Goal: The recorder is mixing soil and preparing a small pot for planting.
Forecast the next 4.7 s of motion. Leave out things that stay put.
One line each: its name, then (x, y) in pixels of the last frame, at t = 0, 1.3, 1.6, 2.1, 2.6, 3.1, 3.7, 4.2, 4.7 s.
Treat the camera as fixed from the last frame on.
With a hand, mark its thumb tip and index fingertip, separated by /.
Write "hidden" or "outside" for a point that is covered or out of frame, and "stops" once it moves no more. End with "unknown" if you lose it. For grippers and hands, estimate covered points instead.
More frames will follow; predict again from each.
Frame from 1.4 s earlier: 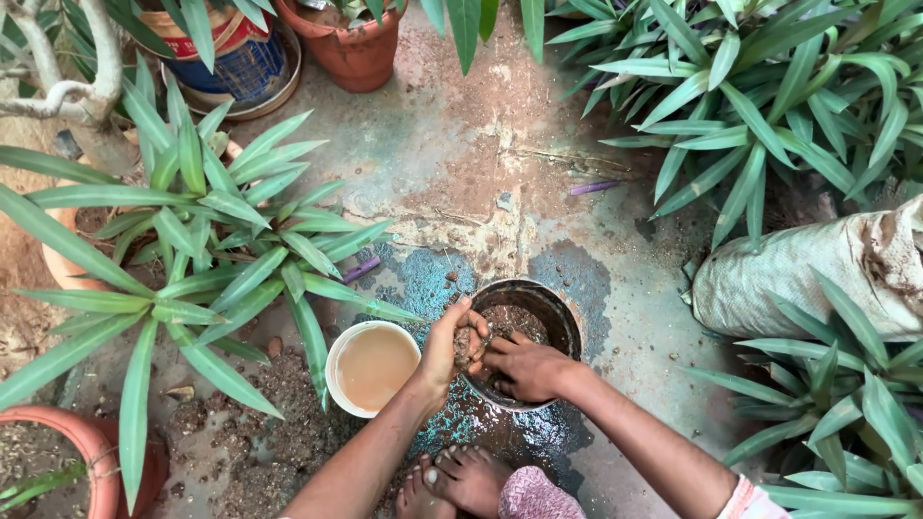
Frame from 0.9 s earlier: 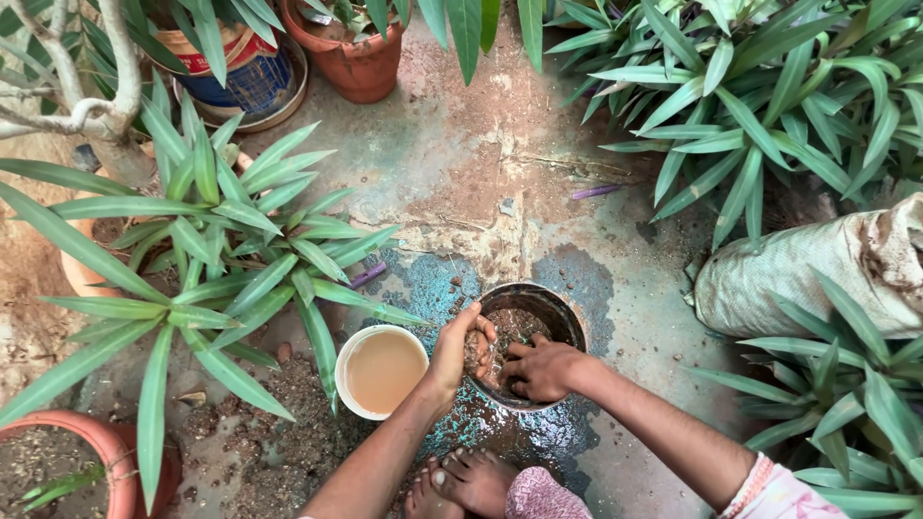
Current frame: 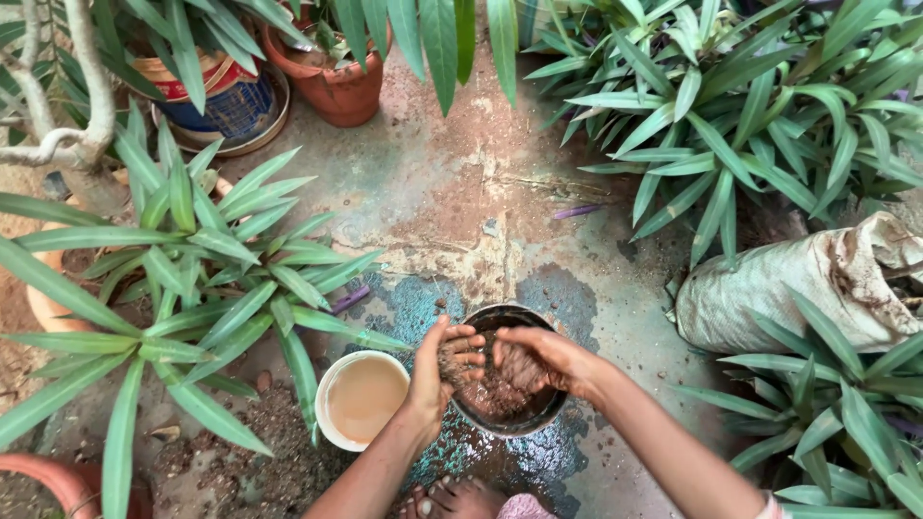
clump of wet soil: (516, 369) (500, 363) (523, 356) (528, 365) (485, 352) (501, 362) (522, 343) (525, 348) (528, 349)
left hand: (441, 316)/(470, 333) (456, 325)/(497, 324) (452, 324)/(501, 334) (457, 329)/(491, 335) (466, 321)/(503, 319) (479, 321)/(486, 360) (456, 313)/(517, 319) (472, 327)/(532, 337) (473, 287)/(497, 319)
right hand: (497, 339)/(496, 364) (496, 337)/(491, 323) (522, 323)/(510, 312) (539, 307)/(521, 343) (492, 324)/(483, 327) (524, 315)/(510, 318) (497, 335)/(496, 322) (564, 305)/(522, 331) (503, 376)/(496, 292)

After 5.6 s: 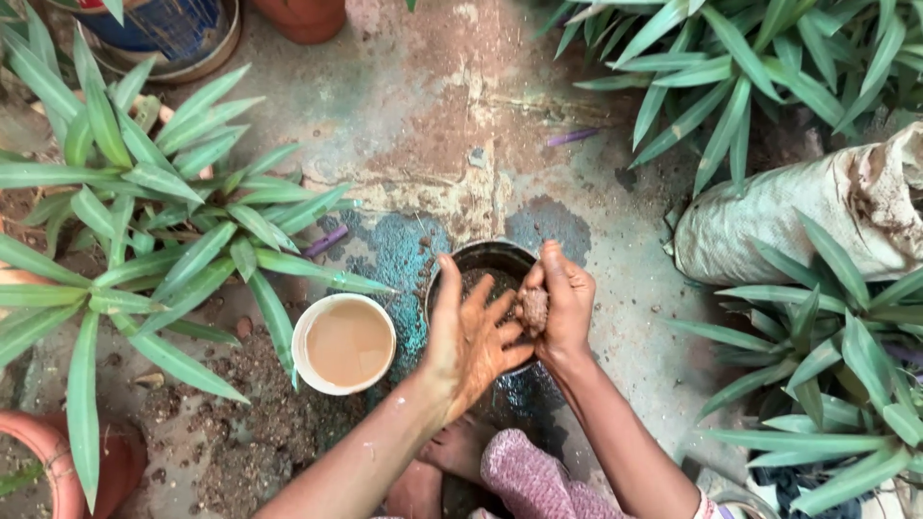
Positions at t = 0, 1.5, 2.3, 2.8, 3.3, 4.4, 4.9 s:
clump of wet soil: (534, 308) (519, 287) (531, 290) (513, 287) (505, 297) (516, 293) (519, 287)
left hand: (435, 258)/(489, 277) (442, 244)/(526, 252) (476, 245)/(519, 250) (496, 302)/(499, 277) (513, 294)/(509, 265) (497, 288)/(506, 287) (488, 301)/(492, 271)
right hand: (544, 257)/(530, 287) (492, 296)/(503, 241) (553, 248)/(542, 285) (533, 300)/(509, 272) (514, 292)/(498, 274) (517, 294)/(518, 286) (541, 288)/(521, 263)

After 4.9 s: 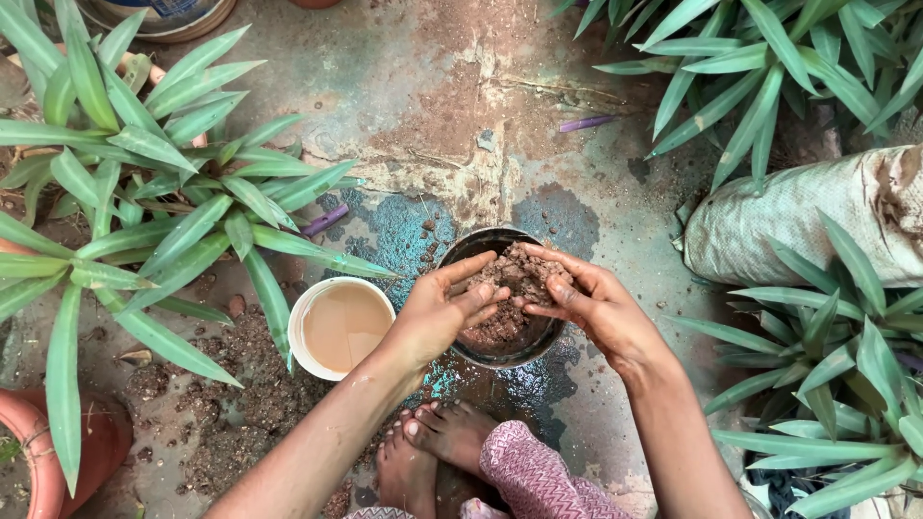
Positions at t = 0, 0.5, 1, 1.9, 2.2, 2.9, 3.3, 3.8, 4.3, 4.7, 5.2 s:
clump of wet soil: (522, 275) (523, 284) (512, 296) (522, 299) (481, 301) stops
left hand: (488, 288)/(493, 256) (496, 296)/(506, 277) (494, 298)/(499, 276) (495, 293)/(485, 291) (407, 238)/(485, 246) (403, 311)/(403, 308) (291, 319)/(347, 312) (263, 338)/(306, 316) (493, 294)/(512, 280) (541, 280)/(549, 308) (539, 336)/(529, 312)
right hand: (545, 277)/(524, 250) (535, 294)/(528, 269) (534, 301)/(522, 272) (528, 303)/(528, 279) (542, 294)/(531, 291) (509, 317)/(505, 299) (396, 310)/(372, 305) (369, 302)/(365, 303) (444, 266)/(477, 309) (590, 246)/(583, 305) (524, 297)/(531, 316)

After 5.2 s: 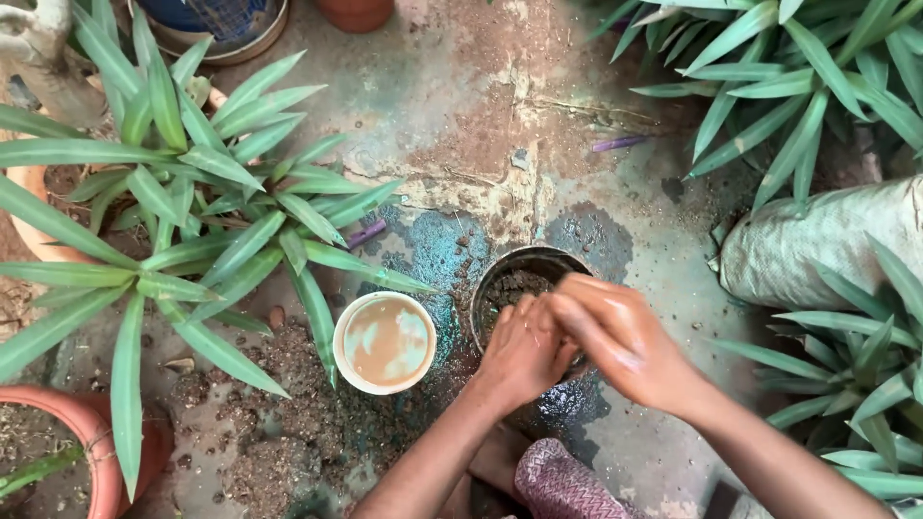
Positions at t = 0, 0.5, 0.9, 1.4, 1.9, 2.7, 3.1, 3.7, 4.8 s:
small black pot: (535, 313) (559, 316) (579, 333) (552, 331) stops
clump of wet soil: (512, 293) (522, 292) (526, 305) (522, 319) (521, 313) (518, 313) (522, 314) (521, 313) (512, 319)
left hand: (564, 346)/(553, 322) (541, 344)/(530, 328) (524, 333)/(510, 284) (488, 272)/(489, 270) stops
right hand: (555, 308)/(561, 326) (541, 334)/(522, 281) (534, 338)/(529, 289) (533, 358)/(509, 300) (527, 357)/(506, 312) (539, 347)/(532, 322) (537, 347)/(516, 315) (525, 353)/(508, 310) (511, 338)/(504, 300)

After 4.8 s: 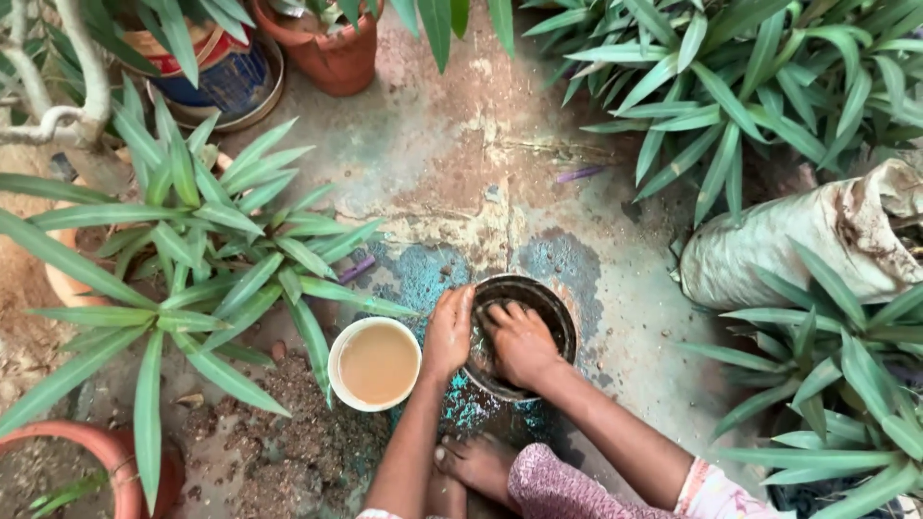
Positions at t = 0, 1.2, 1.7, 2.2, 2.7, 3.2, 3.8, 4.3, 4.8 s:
small black pot: (515, 337) (516, 332) (512, 329) (503, 325) (508, 328) (509, 323) (507, 320) (508, 328) (510, 328)
clump of wet soil: (493, 334) (505, 321) (501, 319) stops
left hand: (466, 291)/(471, 286) (467, 292)/(472, 294) (463, 295)/(467, 290) (461, 360)/(442, 341) (460, 274)/(473, 270) (456, 271)/(476, 269) (457, 273)/(475, 271) (460, 280)/(469, 285) (460, 277)/(469, 286)
right hand: (495, 353)/(487, 319) (489, 365)/(492, 346) (491, 362)/(481, 331) (510, 364)/(483, 325) (500, 372)/(478, 335) (505, 358)/(473, 333) (501, 361)/(469, 342) (493, 359)/(478, 324) (492, 359)/(475, 323)

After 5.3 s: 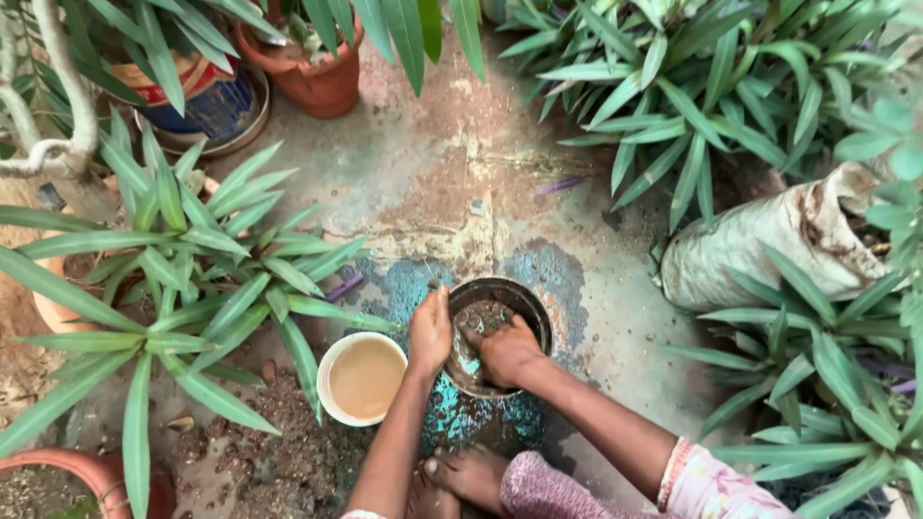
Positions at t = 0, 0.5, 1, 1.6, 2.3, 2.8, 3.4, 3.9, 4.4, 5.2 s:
clump of wet soil: (485, 326) (483, 329) (472, 331) (484, 329) (481, 336) (482, 334) (478, 329) (480, 333) (477, 355) (468, 338)
left hand: (442, 291)/(451, 299) (454, 301)/(456, 290) (436, 335)/(435, 318) (433, 306)/(451, 294) (432, 313)/(449, 301) (434, 313)/(449, 301) (430, 309)/(445, 294) (433, 314)/(445, 299) (444, 324)/(445, 302) (438, 335)/(422, 320)
right hand: (489, 373)/(463, 339) (482, 383)/(466, 340) (484, 380)/(465, 343) (485, 384)/(466, 339) (487, 377)/(461, 339) (481, 377)/(465, 353) (482, 370)/(461, 323) (464, 370)/(458, 324) (488, 347)/(472, 322) (485, 328)/(474, 308)

